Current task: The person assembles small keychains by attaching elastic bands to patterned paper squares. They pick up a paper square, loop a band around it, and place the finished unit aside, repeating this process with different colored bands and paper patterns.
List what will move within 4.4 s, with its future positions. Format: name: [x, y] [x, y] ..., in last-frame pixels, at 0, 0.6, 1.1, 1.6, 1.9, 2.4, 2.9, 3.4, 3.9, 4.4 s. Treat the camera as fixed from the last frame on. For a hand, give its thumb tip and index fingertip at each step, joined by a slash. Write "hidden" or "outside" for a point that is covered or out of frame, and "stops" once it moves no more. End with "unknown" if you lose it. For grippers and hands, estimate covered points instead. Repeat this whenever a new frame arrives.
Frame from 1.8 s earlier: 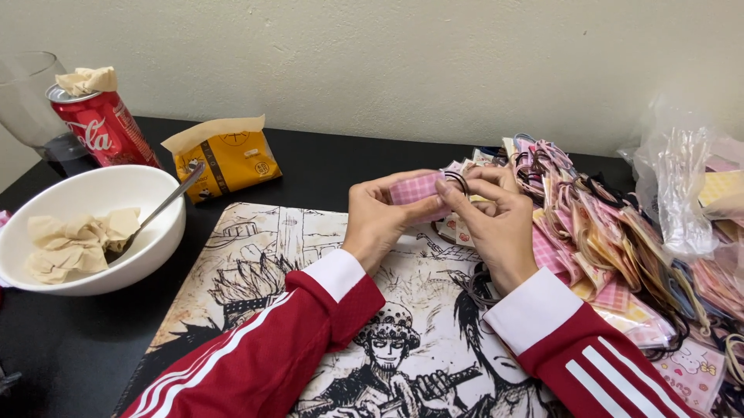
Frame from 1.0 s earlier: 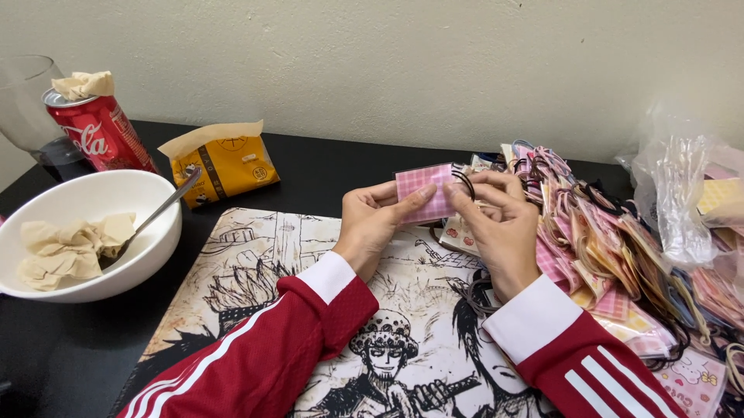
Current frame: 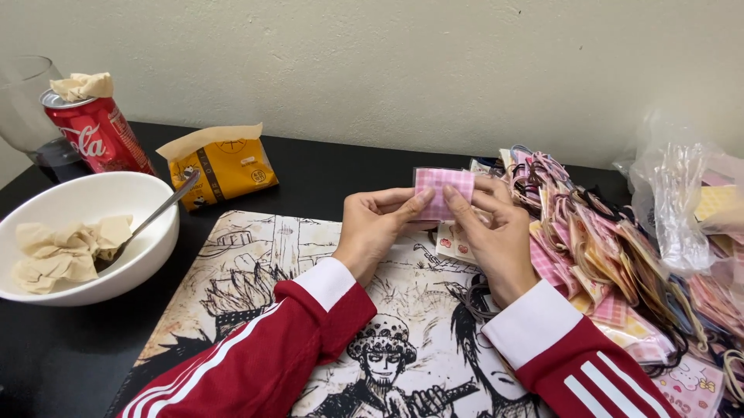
pink gingham packet: [443, 193] [447, 194] [435, 189] [437, 210] [440, 209] [444, 209] [446, 207] [448, 208] [443, 213] [428, 207]
left hand: [437, 192]/[434, 188] [436, 197]/[435, 191] [436, 197]/[429, 182] [437, 198]/[434, 183] [433, 193]/[430, 184] [433, 195]/[431, 184] [429, 206]/[431, 183] [428, 210]/[431, 186] [433, 198]/[431, 188] [419, 182]/[417, 178]
right hand: [441, 193]/[440, 186] [430, 207]/[431, 202] [457, 192]/[476, 161] [458, 192]/[473, 169] [465, 186]/[478, 183] [483, 175]/[468, 186] [471, 184]/[474, 183] [472, 185]/[477, 181] [463, 189]/[470, 182] [452, 192]/[456, 188]

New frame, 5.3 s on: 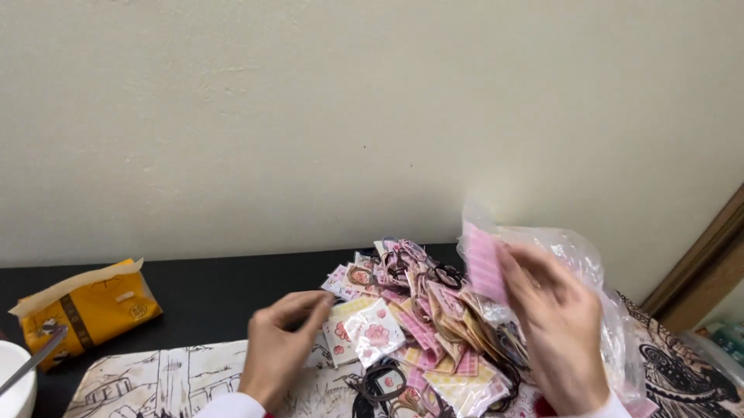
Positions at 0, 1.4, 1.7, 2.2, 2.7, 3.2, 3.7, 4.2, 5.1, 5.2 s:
yellow gingham packet: [374, 332] [321, 292] [320, 291] [333, 289] [341, 297] [326, 289] [300, 294] [308, 292] [317, 301] [314, 307]
brown elastic hair ties: [381, 381] [381, 381] [381, 381] [381, 381] [381, 381] [381, 381] [381, 381] [367, 383] [313, 309] [322, 310]
left hand: [334, 304]/[333, 291] [323, 305]/[307, 274] [307, 291]/[317, 291] [323, 299]/[325, 286] [327, 307]/[331, 288] [305, 295]/[305, 280] [315, 292]/[314, 293] [319, 302]/[311, 289] [330, 313]/[320, 289] [332, 314]/[320, 290]
right hand: [507, 268]/[502, 252] [447, 292]/[444, 273] [320, 303]/[320, 287] [326, 308]/[330, 281] [344, 295]/[343, 282] [357, 286]/[354, 276] [364, 303]/[363, 295] [356, 376]/[379, 370] [326, 304]/[326, 287] [327, 304]/[332, 284]

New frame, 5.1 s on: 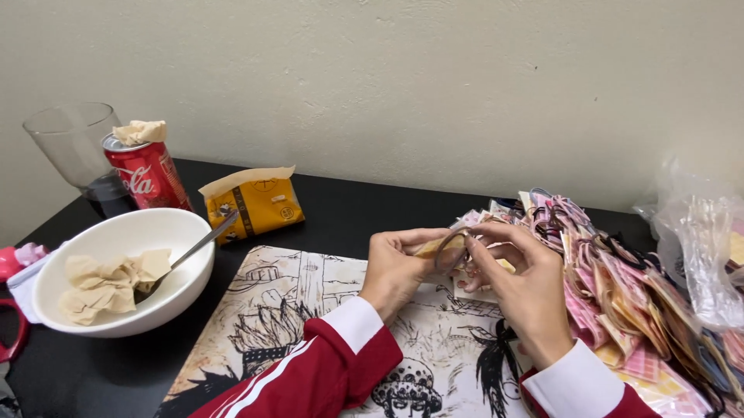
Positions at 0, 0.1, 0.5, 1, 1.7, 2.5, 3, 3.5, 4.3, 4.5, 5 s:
brown elastic hair ties: [451, 250] [460, 253] [472, 258] [484, 254] [483, 259] [490, 258] [484, 261] [474, 249] [476, 252] [478, 248] [489, 248]
left hand: [467, 259]/[455, 231] [469, 261]/[456, 232] [471, 266]/[460, 234] [477, 259]/[466, 245] [473, 252]/[461, 239] [471, 252]/[463, 243] [470, 250]/[460, 233] [476, 242]/[467, 234] [467, 237]/[450, 232] stops
right hand: [467, 248]/[468, 229] [466, 248]/[474, 227] [472, 245]/[479, 236] [474, 247]/[484, 233] [473, 245]/[482, 237] [474, 243]/[484, 237] [470, 244]/[476, 243] [472, 242]/[464, 239] [485, 236]/[466, 231] [455, 256]/[458, 238] [465, 246]/[463, 238]

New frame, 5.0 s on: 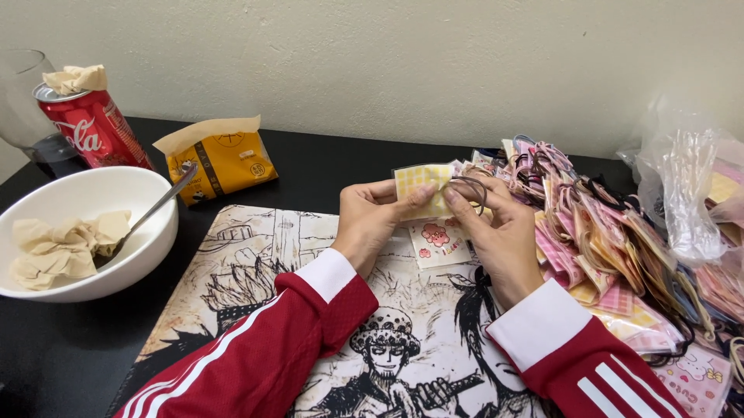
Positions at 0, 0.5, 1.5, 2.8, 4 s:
yellow gingham packet: [423, 190] [425, 189] [436, 191] [431, 187] [448, 207]
left hand: [442, 188]/[429, 181] [446, 193]/[434, 182] [443, 191]/[435, 184] [430, 178]/[422, 164] [432, 196]/[436, 179]
right hand: [442, 194]/[440, 186] [435, 196]/[443, 185] [448, 194]/[446, 190] [454, 193]/[465, 166] [491, 175]/[474, 183]

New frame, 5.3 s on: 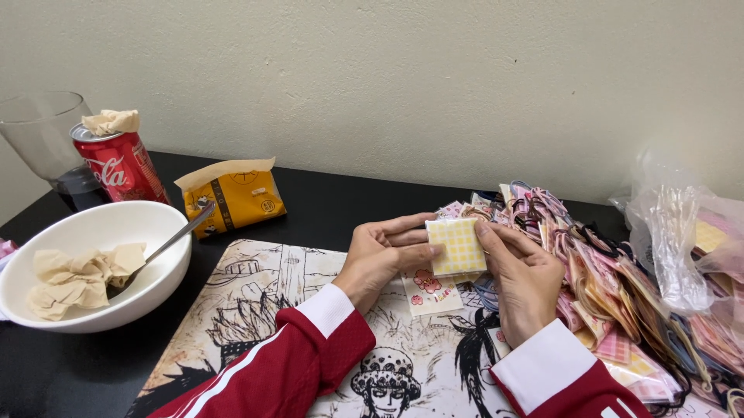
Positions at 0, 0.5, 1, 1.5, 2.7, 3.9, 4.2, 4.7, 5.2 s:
yellow gingham packet: [456, 246] [448, 242] [438, 242] [446, 235] [718, 233] hidden hidden hidden hidden
yellow gingham packet: [431, 290] [431, 290] [431, 290] [431, 290] hidden [439, 246] [429, 240] [437, 247] [445, 254]
left hand: [444, 254]/[438, 217] [432, 231]/[430, 220] [443, 234]/[442, 224] [422, 212]/[432, 216] [463, 271]/[464, 268] [448, 240]/[450, 245] [436, 234]/[439, 233] [448, 244]/[446, 240] [444, 250]/[447, 254]
right hand: [478, 225]/[485, 223] [477, 234]/[478, 224] [464, 236]/[465, 226] [472, 217]/[473, 207] [727, 264]/[728, 255] [458, 250]/[464, 216] [446, 254]/[449, 231] [454, 245]/[445, 241] [466, 240]/[461, 234]

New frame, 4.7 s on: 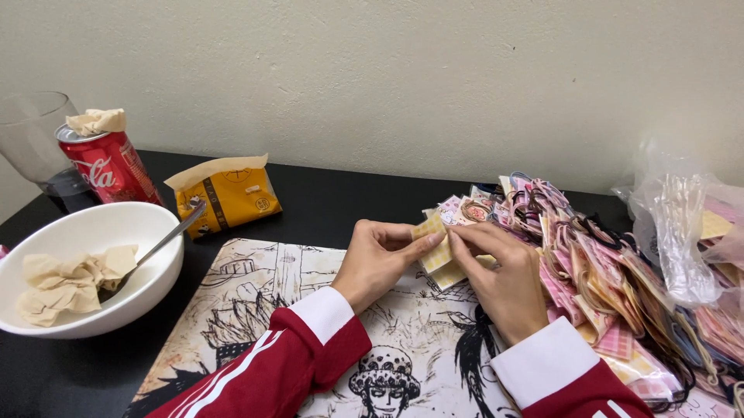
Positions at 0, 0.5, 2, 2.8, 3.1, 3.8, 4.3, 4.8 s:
yellow gingham packet: [432, 242] [441, 248] [404, 237] [405, 238] [406, 238] [404, 237] [417, 236] [419, 236]
blue elastic hair ties: hidden hidden hidden [444, 241] [449, 248] [470, 224] [463, 202] [470, 213]
left hand: [444, 238]/[443, 234] [441, 244]/[444, 248] [441, 237]/[431, 222] [439, 242]/[427, 221] [439, 242]/[428, 220] [437, 241]/[425, 218] [448, 245]/[439, 222] [457, 245]/[440, 218]
right hand: [451, 239]/[442, 234] [463, 233]/[458, 227] [461, 248]/[450, 234] [459, 253]/[453, 243] [459, 262]/[458, 250] [474, 235]/[479, 205] [450, 224]/[458, 210] [451, 227]/[464, 215]

